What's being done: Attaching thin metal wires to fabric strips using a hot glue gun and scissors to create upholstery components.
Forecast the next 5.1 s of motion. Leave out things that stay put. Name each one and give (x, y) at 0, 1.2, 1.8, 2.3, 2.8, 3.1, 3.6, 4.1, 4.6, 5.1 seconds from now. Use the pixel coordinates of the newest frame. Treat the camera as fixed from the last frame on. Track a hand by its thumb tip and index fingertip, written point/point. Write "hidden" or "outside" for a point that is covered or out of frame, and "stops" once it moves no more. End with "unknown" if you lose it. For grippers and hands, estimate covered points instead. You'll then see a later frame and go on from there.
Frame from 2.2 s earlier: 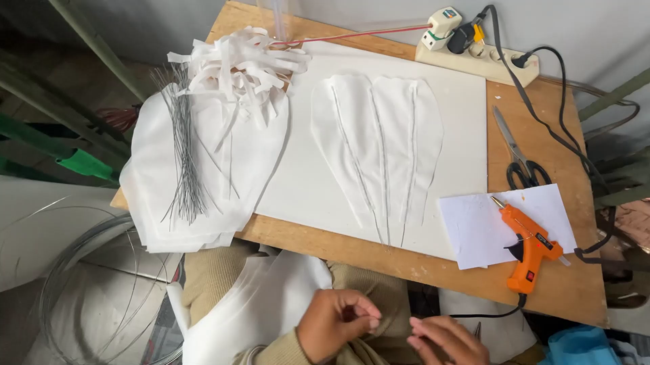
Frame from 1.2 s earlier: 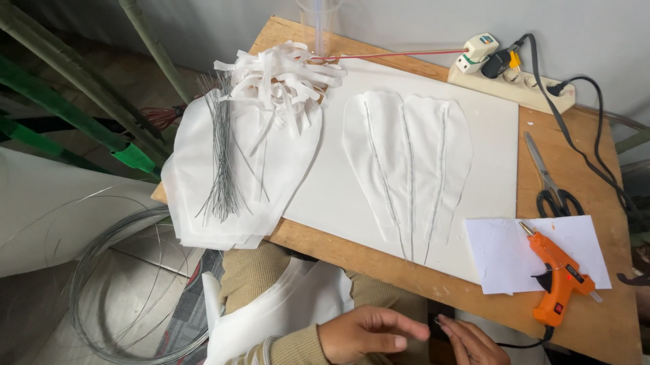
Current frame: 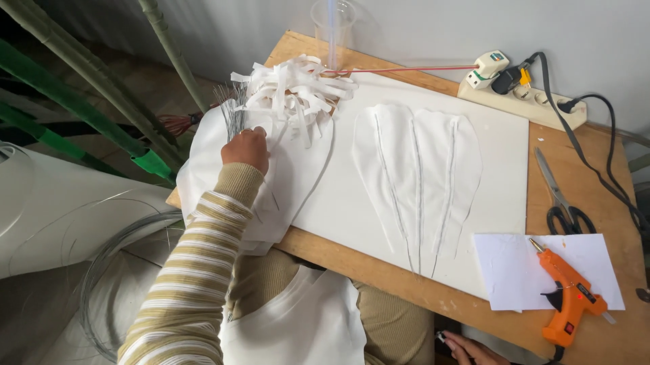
long white fabric strip: (272, 179) (272, 179) (272, 179) (272, 179) (270, 194) (270, 195) (275, 232) (266, 238) stops
left hand: (266, 155)/(258, 146) (210, 195)/(207, 197) (170, 254)/(168, 265) (269, 187)/(261, 175) (274, 196)/(273, 178) (248, 218)/(246, 200) (239, 271)/(246, 253) (242, 300)/(243, 268) (242, 294)/(246, 269) (241, 289)/(247, 273)
right hand: (452, 343)/(445, 328) (469, 349)/(464, 341) (535, 349)/(529, 345) (566, 341)/(559, 337) (559, 340)/(553, 341) (562, 339)/(566, 338) (536, 288)/(534, 281) (531, 217)/(537, 211) (519, 234)/(519, 230) (527, 230)/(523, 241)

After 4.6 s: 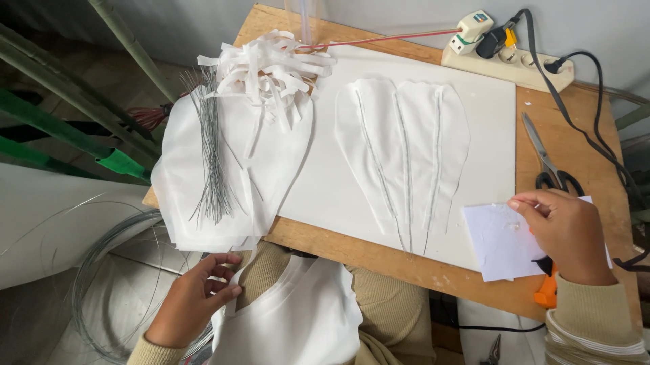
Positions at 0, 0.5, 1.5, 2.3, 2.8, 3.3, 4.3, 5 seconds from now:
black-handled scissors: (548, 165) (548, 165) (548, 165) (548, 165) (548, 165) (548, 165) (560, 169) (416, 269)
long white fabric strip: (253, 235) (254, 235) (250, 232) (253, 230) (256, 229) (256, 226) (266, 210) (327, 180)
left hand: (238, 290)/(240, 264) (237, 285)/(241, 268) (237, 271)/(251, 263) (238, 270)/(252, 261) (240, 270)/(254, 260) (248, 267)/(261, 258) (290, 246)/(293, 218) (327, 218)/(348, 165)
right hand: (515, 205)/(515, 201) (523, 200)/(519, 211) (580, 181)/(559, 175) (564, 188)/(552, 180) (546, 179)/(546, 172) (579, 197)/(549, 182) (574, 188)/(580, 174) (449, 306)/(409, 273)

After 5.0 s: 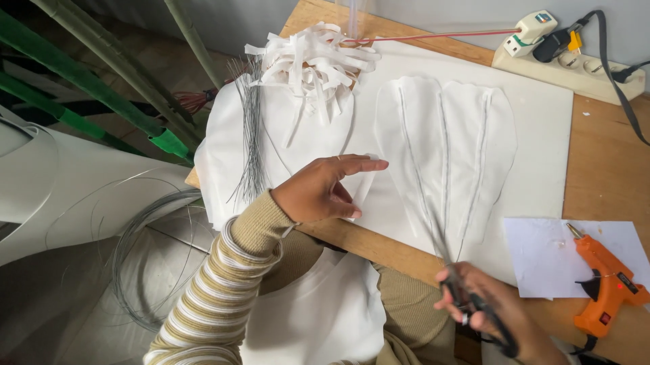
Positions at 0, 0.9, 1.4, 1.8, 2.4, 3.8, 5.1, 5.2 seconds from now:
black-handled scissors: (453, 277) (450, 278) (449, 277) (448, 276) (448, 278) (545, 163) (548, 168) (548, 168)
long white fabric strip: (366, 177) (383, 202) (385, 209) (387, 211) (378, 207) (325, 144) stops
small white fabric piece: hidden hidden hidden hidden (378, 226) (396, 232) (411, 196) (411, 195)
left hand: (359, 215)/(387, 164) (378, 240)/(423, 190) (375, 238)/(421, 194) (376, 241)/(423, 195) (368, 231)/(411, 189) (396, 230)/(406, 224) (412, 192)/(415, 186) (412, 191)/(415, 185)
right hand: (481, 319)/(437, 280) (460, 305)/(434, 276) (459, 301)/(433, 271) (458, 302)/(431, 275) (462, 294)/(435, 275) (545, 181)/(541, 188) (578, 200)/(574, 203) (594, 235)/(588, 227)

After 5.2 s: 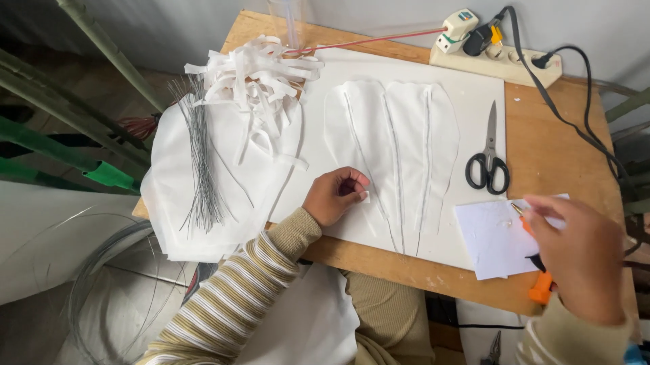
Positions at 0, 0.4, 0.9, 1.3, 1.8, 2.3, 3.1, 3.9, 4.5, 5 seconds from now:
orange hot glue gun: (540, 259) (540, 259) (551, 251) (565, 268) (476, 258) (434, 244) stops
small white fabric piece: (365, 198) (364, 199) (361, 197) (366, 196) (374, 208) (376, 211) stops
left hand: (365, 194)/(367, 187) (365, 195)/(367, 189) (358, 191)/(364, 193) (364, 190)/(368, 189) (374, 208)/(373, 212) (365, 213)/(370, 217) stops
right hand: (531, 214)/(526, 207) (565, 283)/(558, 286) (539, 268)/(555, 287) (563, 293)/(552, 297) (475, 289)/(459, 266) (441, 260)/(428, 254) (438, 257)/(428, 263) (439, 263)/(431, 270) stops

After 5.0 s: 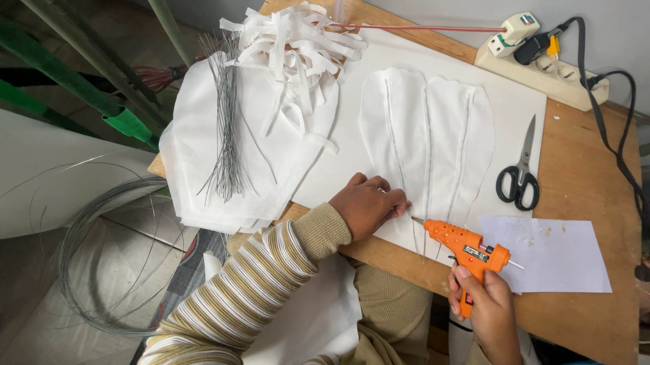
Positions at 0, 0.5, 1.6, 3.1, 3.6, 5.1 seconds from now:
orange hot glue gun: (468, 251) (472, 258) (527, 273) (556, 264) stops
left hand: (395, 207)/(395, 213) (394, 207)/(395, 214) (400, 215)/(401, 217) (409, 218)/(405, 203) (395, 214)/(401, 205) (400, 210)/(394, 208)
right hand: (460, 267)/(452, 276) (462, 275)/(457, 288) (514, 289)/(505, 299) (420, 220)/(422, 209) (422, 221)/(425, 206) (446, 247)/(416, 211)

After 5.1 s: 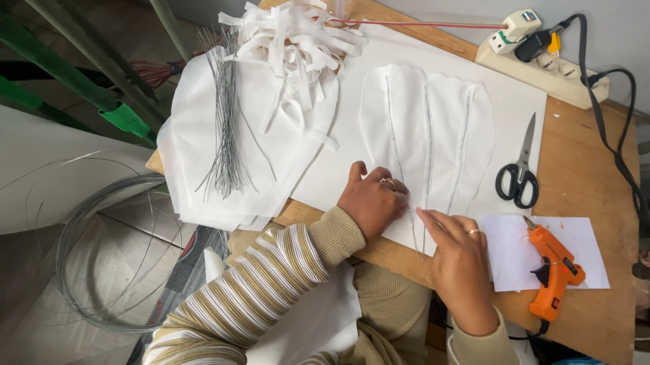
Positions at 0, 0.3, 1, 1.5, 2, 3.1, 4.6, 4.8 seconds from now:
left hand: (402, 209)/(395, 207) (403, 206)/(397, 206) (395, 210)/(398, 211) (398, 224)/(402, 219) (401, 235)/(404, 218) (403, 253)/(413, 224) (410, 209)/(410, 207) (422, 205)/(394, 202)
right hand: (447, 246)/(418, 211) (445, 246)/(423, 201) (450, 241)/(427, 209) (441, 238)/(418, 219) (438, 237)/(418, 220) (438, 248)/(420, 231) (525, 362)/(521, 330) (531, 348)/(527, 325)

